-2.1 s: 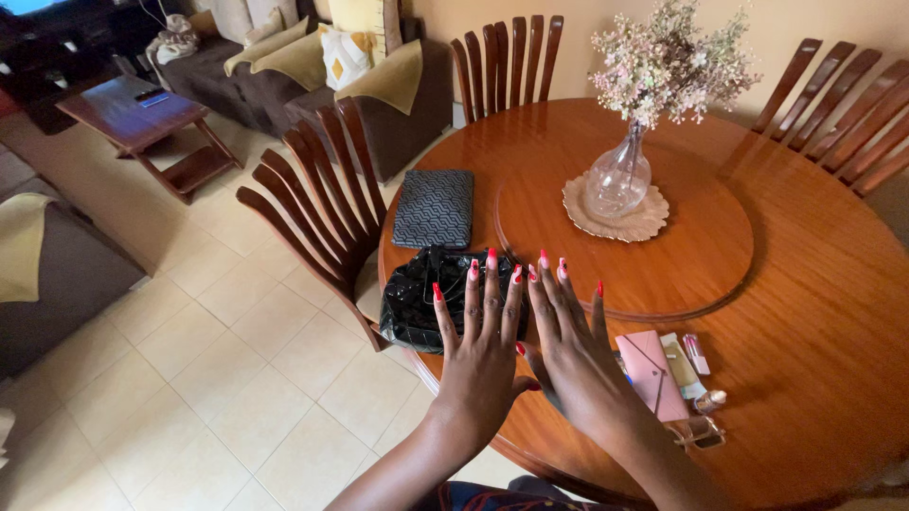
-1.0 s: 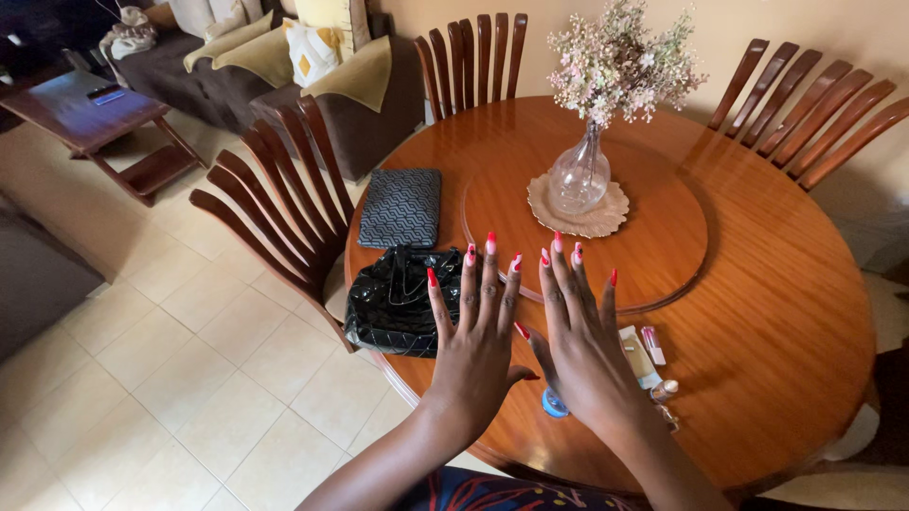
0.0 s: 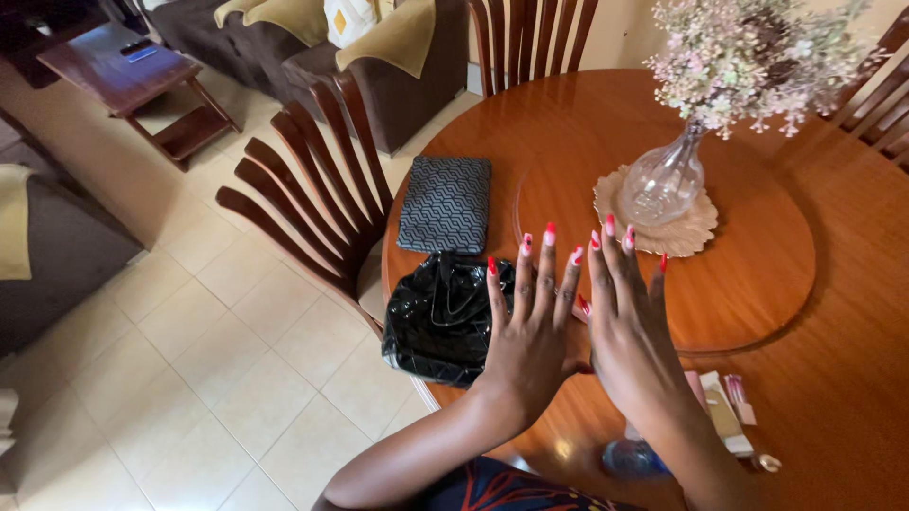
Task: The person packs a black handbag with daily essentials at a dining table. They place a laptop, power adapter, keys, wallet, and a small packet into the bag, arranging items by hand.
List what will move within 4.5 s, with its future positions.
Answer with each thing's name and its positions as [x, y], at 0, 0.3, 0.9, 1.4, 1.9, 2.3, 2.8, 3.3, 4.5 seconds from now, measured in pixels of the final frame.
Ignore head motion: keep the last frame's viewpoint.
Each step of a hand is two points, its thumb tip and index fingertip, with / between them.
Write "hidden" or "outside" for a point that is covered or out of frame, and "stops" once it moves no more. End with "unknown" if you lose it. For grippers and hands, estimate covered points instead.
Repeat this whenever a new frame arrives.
grey patterned laptop sleeve: [445, 204] [445, 204] [445, 204] [445, 204] [424, 195] [424, 159] [395, 168] [424, 226] [422, 218]
left hand: [599, 369]/[574, 248] [482, 290]/[446, 203] [421, 278]/[430, 249] [427, 286]/[435, 261] [435, 262]/[441, 248] [451, 198]/[445, 182] [392, 195]/[389, 199] [430, 268]/[452, 292] [464, 304]/[441, 299]
right hand: [606, 313]/[600, 244] [489, 248]/[503, 194] [467, 265]/[472, 271] [464, 267]/[463, 275] [457, 248]/[451, 259] [463, 232]/[452, 242] [436, 234]/[426, 238] [481, 259]/[486, 260] [485, 281]/[497, 276]

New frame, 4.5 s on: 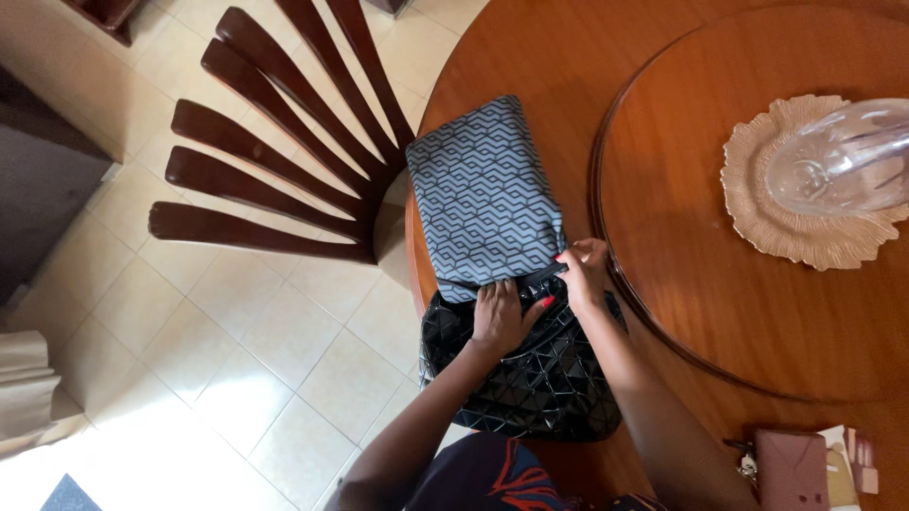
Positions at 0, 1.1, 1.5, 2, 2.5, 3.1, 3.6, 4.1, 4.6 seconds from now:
grey patterned laptop sleeve: [486, 199] [487, 195] [487, 194] [491, 190] [497, 180] [497, 195] [488, 208] [506, 220] [516, 216]
left hand: [541, 305]/[508, 287] [502, 228]/[512, 234] [509, 214]/[519, 216] [511, 203]/[513, 196] [516, 188]/[522, 191] [553, 247]/[554, 223] [581, 201]/[567, 192] [501, 291]/[482, 258] [514, 277]/[484, 256]
right hand: [565, 254]/[581, 243] [568, 243]/[574, 233] [544, 250]/[553, 242] [480, 283]/[489, 255] [526, 215]/[534, 210] [533, 239]/[528, 232] [509, 252]/[500, 256] [535, 255]/[528, 264] [560, 254]/[557, 256]

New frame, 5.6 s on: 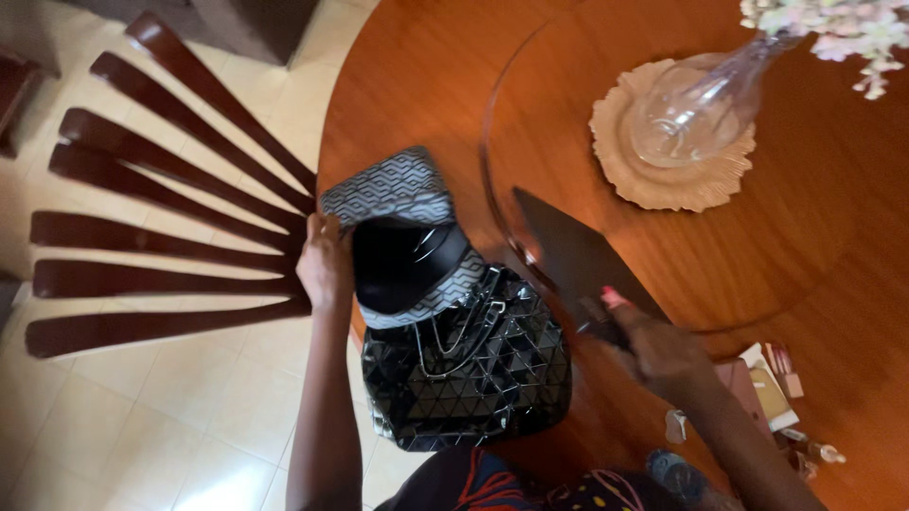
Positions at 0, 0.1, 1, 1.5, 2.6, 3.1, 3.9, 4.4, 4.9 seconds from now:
grey patterned laptop sleeve: [401, 231] [400, 231] [413, 237] [412, 248] [392, 282] [416, 289] [426, 241] [384, 126] [395, 144]
black ThinkPad laptop: [585, 270] [587, 278] [581, 252] [587, 259] [596, 260] stops
black power adapter with cable: hidden hidden hidden hidden [437, 302] [544, 369] [706, 373] [736, 358] [814, 282]
left hand: [351, 229]/[337, 224] [348, 236]/[332, 223] [341, 250]/[331, 244] [360, 253]/[346, 255] [379, 285]/[364, 283] [389, 275]/[374, 272] [450, 305]/[448, 285] [419, 158]/[420, 134] [543, 376]/[542, 362]
right hand: [625, 331]/[614, 301] [622, 338]/[603, 309] [621, 329]/[587, 313] [579, 330]/[555, 298] [446, 268]/[445, 262] [581, 372]/[541, 373] [752, 405]/[666, 366] [779, 376]/[706, 347] [809, 277]/[790, 271]

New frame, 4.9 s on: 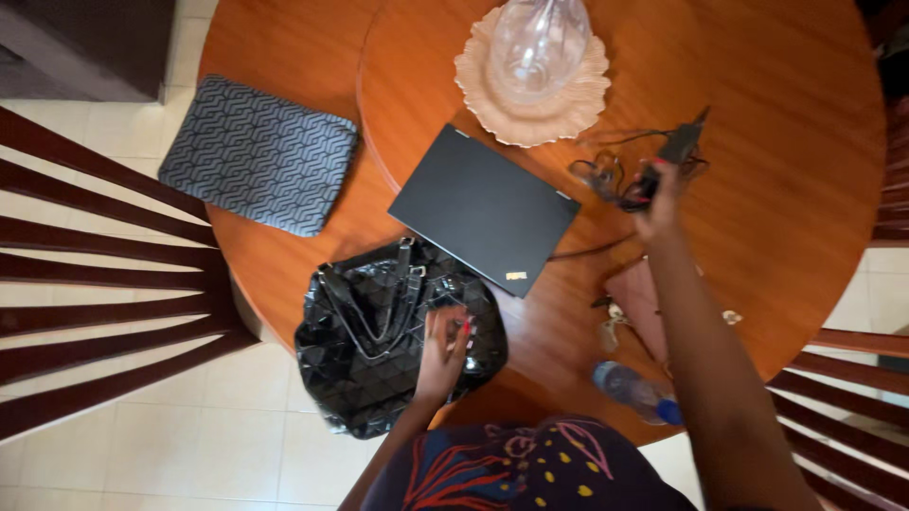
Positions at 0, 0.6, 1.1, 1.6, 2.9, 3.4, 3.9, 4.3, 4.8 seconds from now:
glossy black handbag: [401, 335] [401, 335] [405, 339] [405, 391] [397, 410] [383, 441] [362, 408] [363, 408] [376, 412]
black power adapter with cable: [665, 163] [644, 165] [647, 186] stops
left hand: [467, 327]/[463, 316] [409, 317]/[437, 317] [371, 308]/[394, 320] [344, 352]/[362, 362] [404, 341]/[416, 354] [371, 379]/[389, 390] [266, 402]/[286, 400] [323, 370]/[340, 379] [328, 371]/[328, 377]
right hand: [663, 161]/[650, 162] [622, 177]/[688, 167] [505, 236]/[514, 214] [426, 319]/[405, 304] [447, 349]/[463, 337] [382, 349]/[413, 357] [433, 305]/[440, 282] [400, 342]/[397, 318] [409, 321]/[404, 335]

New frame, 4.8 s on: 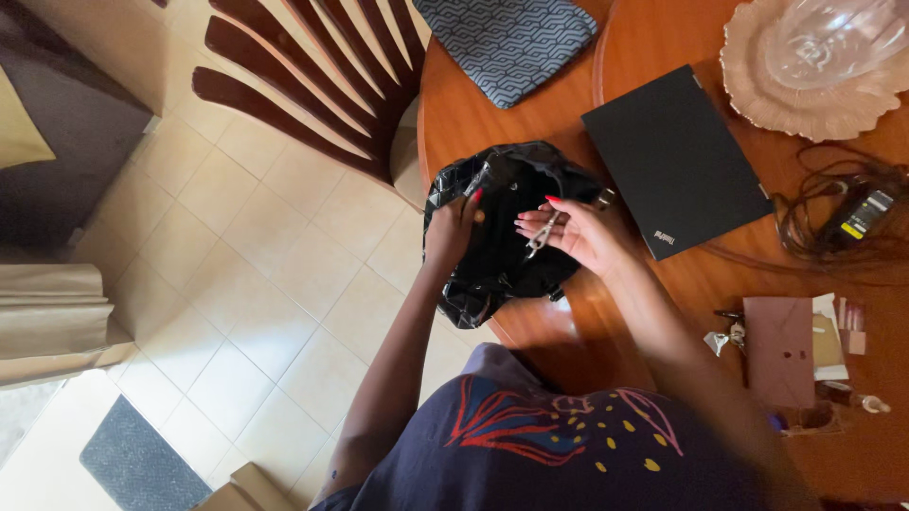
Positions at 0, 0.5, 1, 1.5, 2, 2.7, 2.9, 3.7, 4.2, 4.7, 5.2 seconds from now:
black ThinkPad laptop: [676, 160] [676, 160] [676, 160] [676, 160] [676, 160] [676, 160] [676, 160] [678, 162] [710, 151] [771, 186] [794, 245]
left hand: [476, 195]/[468, 205] [544, 245]/[542, 254] [528, 239]/[537, 253] [520, 238]/[535, 251] [533, 243]/[533, 267] [509, 241]/[500, 269] [484, 246]/[476, 260] [523, 305]/[519, 308] [524, 292]/[529, 285] [555, 274]/[558, 260] [578, 253]/[588, 246]
right hand: [559, 199]/[546, 210] [566, 203]/[561, 212] [549, 232]/[546, 211] [552, 229]/[550, 223] [553, 236]/[558, 240] [572, 252]/[575, 247] [616, 254]/[618, 260] [691, 211]/[673, 219] [723, 197]/[708, 201] [784, 247]/[780, 250] [801, 321]/[778, 347]

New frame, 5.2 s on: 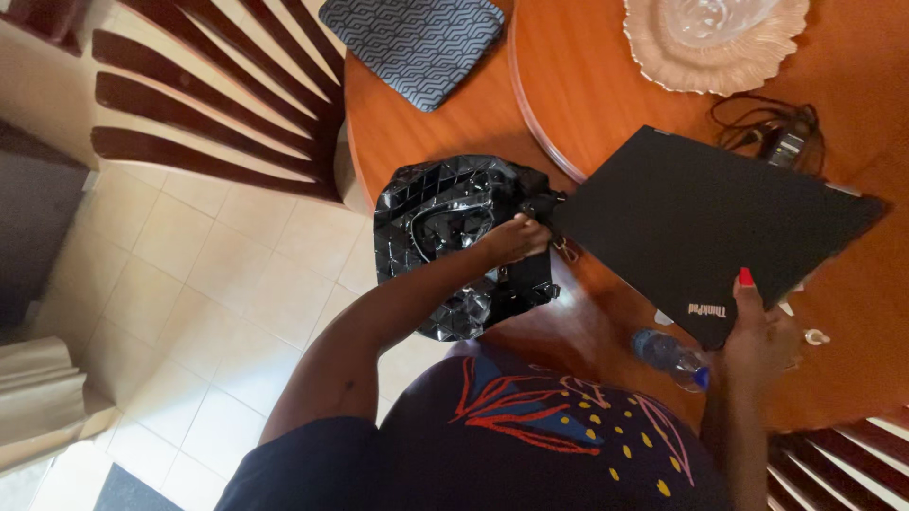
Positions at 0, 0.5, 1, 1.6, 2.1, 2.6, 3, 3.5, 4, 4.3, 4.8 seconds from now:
glossy black handbag: [463, 246] [467, 236] [355, 172] [415, 199] [424, 213] [414, 214] [424, 207] [405, 210] [412, 201] [412, 210] [453, 243]
black ThinkPad laptop: [710, 227] [775, 250] [713, 237] [668, 252] [628, 232] [574, 273] [524, 303] [539, 265] [539, 245] [523, 252] [530, 235]
left hand: [531, 245]/[540, 236] [537, 227]/[544, 221] [338, 127]/[350, 119] [448, 194]/[430, 198] [466, 208]/[450, 222] [437, 205]/[418, 205] [438, 190]/[429, 173] [435, 196]/[439, 193] [414, 236]/[408, 204] [401, 250]/[399, 237] [494, 249]/[487, 245]
right hand: [741, 285]/[724, 313] [818, 316]/[812, 306] [769, 299]/[743, 315] [725, 295]/[713, 309] [669, 276]/[653, 299] [624, 304]/[634, 341] [581, 320]/[595, 348] [595, 283]/[587, 306] [584, 268]/[569, 284] [568, 275]/[557, 296] [523, 266]/[515, 280]

